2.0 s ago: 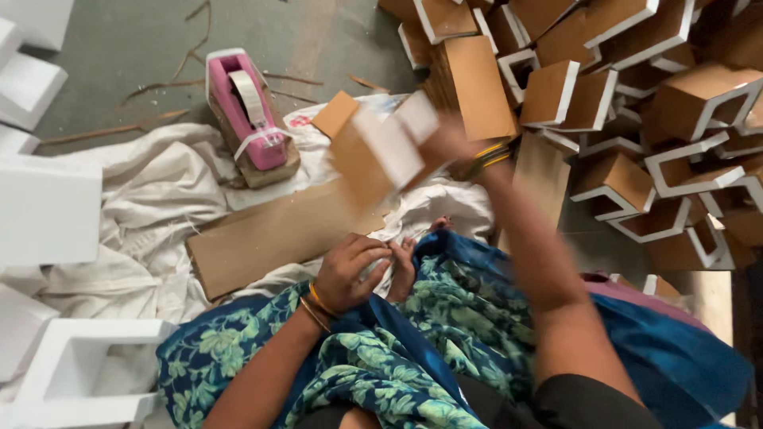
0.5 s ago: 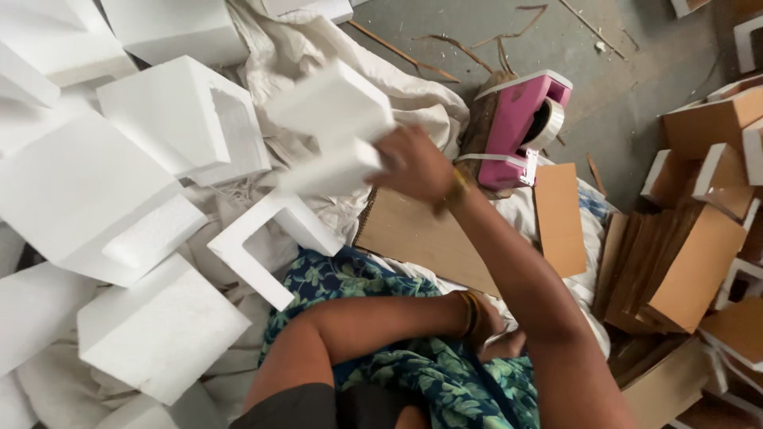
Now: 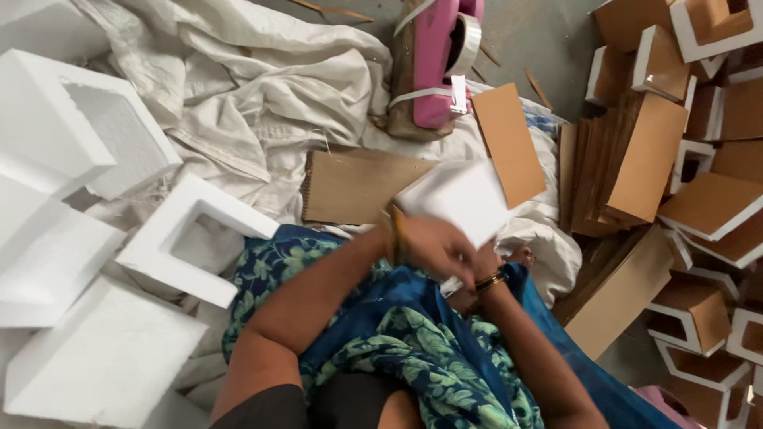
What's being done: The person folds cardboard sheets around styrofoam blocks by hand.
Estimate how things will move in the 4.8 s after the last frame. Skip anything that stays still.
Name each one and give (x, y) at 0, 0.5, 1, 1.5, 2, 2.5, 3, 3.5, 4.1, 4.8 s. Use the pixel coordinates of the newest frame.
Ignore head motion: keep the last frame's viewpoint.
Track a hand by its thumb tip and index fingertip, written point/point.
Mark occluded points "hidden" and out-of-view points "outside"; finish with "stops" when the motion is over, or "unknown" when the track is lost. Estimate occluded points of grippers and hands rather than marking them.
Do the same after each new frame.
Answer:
white U-shaped foam block: (459, 203) (437, 197) (478, 211) (474, 225) (485, 208) (433, 202) (462, 189) (467, 188) (426, 188) (458, 196)
long tan cardboard strip: (367, 187) (370, 176) (389, 181) (397, 193) (391, 180) (382, 186) (387, 180) (384, 182) (366, 182) (466, 221)
left hand: (459, 272)/(456, 269) (330, 149)/(322, 153) (351, 174)/(359, 158) (353, 183)/(352, 161) (351, 160)/(344, 146) (402, 159)/(391, 163) (373, 153)/(364, 151) (354, 152)/(338, 145) (379, 160)/(364, 160) (420, 198)/(419, 159)
right hand: (451, 237)/(450, 226) (427, 232)/(445, 192) (483, 247)/(473, 222) (484, 244)/(509, 193) (503, 212)/(543, 174) (461, 202)/(490, 155) (489, 195)/(516, 158) (493, 196)/(521, 164) (452, 188)/(476, 150) (476, 187)/(483, 161)

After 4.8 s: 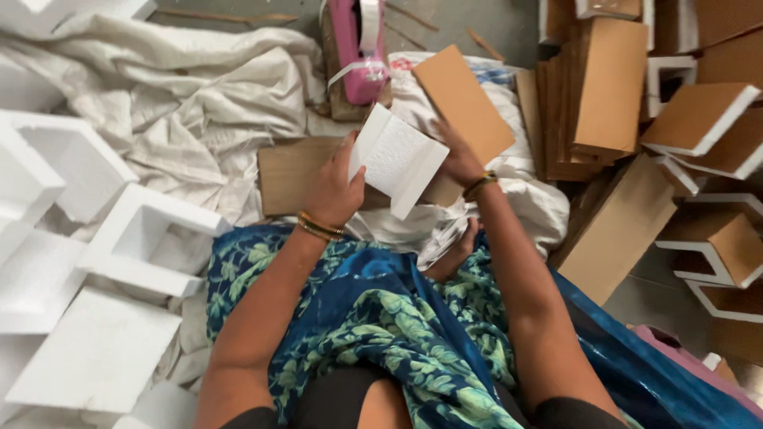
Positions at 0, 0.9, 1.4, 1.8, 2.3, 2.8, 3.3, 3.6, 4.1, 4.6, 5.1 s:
white U-shaped foam block: (396, 158) (395, 173) (388, 172) (387, 167) (390, 171) (364, 183) (361, 192) (379, 162) (383, 168) (380, 164) (364, 168)
long tan cardboard strip: (440, 189) (402, 227) (389, 224) (390, 221) (390, 224) (385, 232) (377, 228) (386, 233) (388, 234) (378, 224) (378, 221)
short orange-brown cardboard sheet: (463, 105) (463, 105) (463, 105) (447, 93) (489, 102) (389, 147) (392, 154) (373, 187) (374, 171) (384, 163) (370, 167)
left hand: (363, 169)/(351, 131) (379, 159)/(392, 127) (379, 134)/(379, 126) (380, 134)/(381, 127) (382, 133)/(382, 126) (368, 144)/(377, 133) (384, 155)/(375, 127) (369, 152)/(360, 130) (360, 150)/(357, 137) (376, 149)/(370, 118) (370, 154)/(366, 118)
right hand: (432, 151)/(433, 123) (455, 165)/(453, 132) (417, 145)/(415, 120) (440, 140)/(485, 87) (477, 124)/(514, 104) (381, 199)/(405, 147) (382, 205)/(403, 150) (370, 189)/(379, 169) (374, 188)/(375, 192) (421, 147)/(422, 130) (380, 150)/(379, 120)

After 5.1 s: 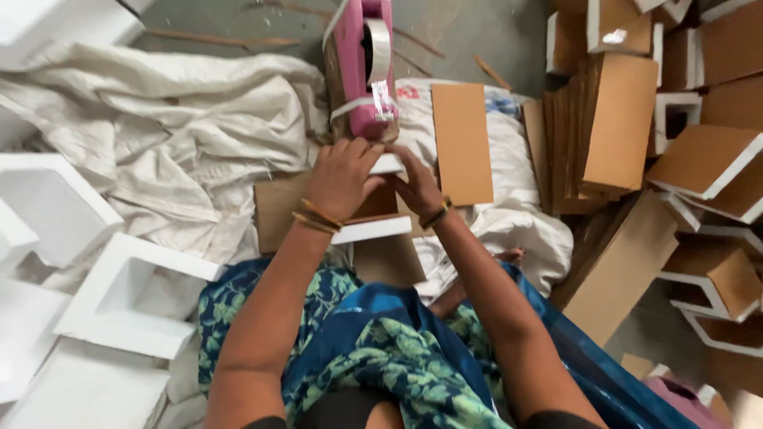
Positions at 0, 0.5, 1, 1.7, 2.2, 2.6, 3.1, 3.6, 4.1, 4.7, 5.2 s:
white U-shaped foam block: (372, 200) (371, 200) (373, 199) (377, 199) (381, 203) (384, 197) (391, 188) (385, 185) (388, 187) (389, 187) (396, 197)
left hand: (379, 187)/(376, 152) (375, 180)/(373, 155) (379, 179)/(371, 158) (384, 181)/(373, 161) (376, 186)/(376, 161) (372, 181)/(378, 150) (359, 180)/(357, 151) (360, 169)/(361, 153) (380, 185)/(376, 146) (375, 174)/(375, 149) (363, 181)/(375, 159)
right hand: (388, 179)/(388, 150) (391, 107)/(388, 106) (398, 194)/(399, 196) (385, 134)/(389, 138) (399, 165)/(388, 157) (394, 177)/(383, 155) (427, 151)/(416, 134) (384, 141)/(386, 144) (382, 178)/(383, 185) (380, 189)/(378, 188) (403, 152)/(404, 147)

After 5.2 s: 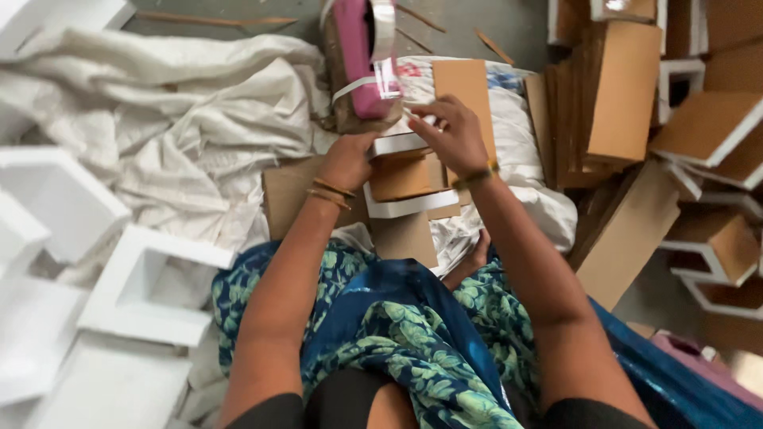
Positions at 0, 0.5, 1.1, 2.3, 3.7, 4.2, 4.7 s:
white U-shaped foam block: (405, 178) (412, 177) (409, 175) (493, 181) (392, 190) (376, 174) (370, 178)
long tan cardboard strip: (402, 236) (406, 232) (401, 234) (486, 86) (389, 230) (377, 217) (376, 224)
short orange-brown cardboard sheet: (401, 178) (406, 176) (406, 178) (485, 233) (387, 191) (381, 177) (374, 184)
left hand: (371, 162)/(383, 140) (384, 156)/(379, 142) (377, 154)/(387, 137) (367, 143)/(388, 100) (393, 165)/(385, 126) (384, 165)/(379, 127) (377, 155)/(379, 130)
right hand: (412, 131)/(413, 126) (389, 127)/(390, 123) (412, 166)/(408, 142) (502, 182)/(497, 167) (396, 169)/(397, 145) (384, 154)/(386, 133) (412, 90)/(411, 80)

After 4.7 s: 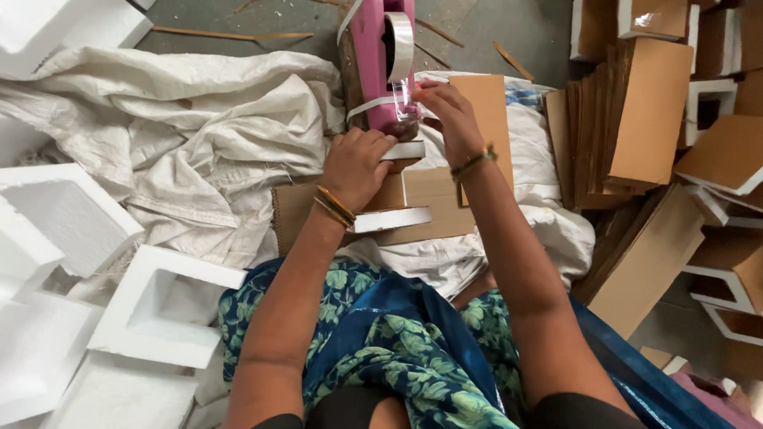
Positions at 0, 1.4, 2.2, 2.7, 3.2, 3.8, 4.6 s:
white U-shaped foam block: (384, 187) (398, 191) (417, 193) (406, 193) (401, 191) (397, 196) (413, 192)
long tan cardboard strip: (387, 232) hidden (380, 187) (397, 233) (397, 231) (390, 235) (402, 231)
short orange-brown cardboard sheet: (387, 193) (399, 196) (409, 191) (400, 194) (402, 192) (394, 197) (405, 191)
left hand: (391, 164)/(394, 140) (410, 166)/(401, 143) (398, 109)/(384, 91) (400, 130)/(393, 128) (390, 187)/(361, 143) (382, 126)/(371, 133) (361, 151)/(350, 151)
right hand: (429, 101)/(428, 91) (411, 137)/(410, 140) (441, 181)/(437, 155) (427, 176)/(423, 152) (420, 175)/(415, 152) (414, 181)/(411, 157) (441, 181)/(435, 158)

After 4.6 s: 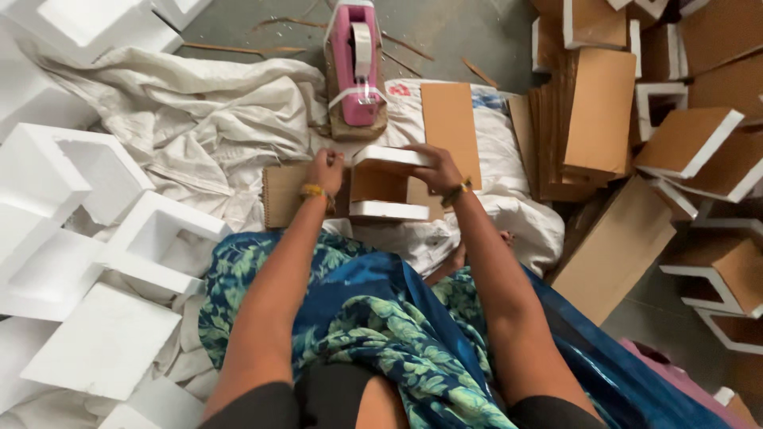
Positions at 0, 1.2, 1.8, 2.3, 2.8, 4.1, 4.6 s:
white U-shaped foam block: (387, 184) (375, 162) (371, 154) (378, 157) (380, 167) (412, 202) (436, 180)
long tan cardboard strip: (379, 219) (402, 152) (402, 143) (408, 148) (413, 158) (408, 163) (452, 156)
short orange-brown cardboard sheet: (380, 184) (381, 169) (374, 152) (386, 150) (383, 170) (424, 211) (424, 181)
left hand: (345, 155)/(337, 157) (356, 148)/(355, 129) (363, 132)/(351, 128) (373, 145)/(356, 133) (369, 153)/(358, 138) (396, 186)/(392, 164) (405, 159)/(406, 146)
right hand: (411, 173)/(405, 153) (410, 108)/(406, 106) (382, 161)/(380, 167) (382, 180)/(380, 176) (368, 197)/(362, 190) (425, 168)/(420, 156) (453, 187)/(447, 160)

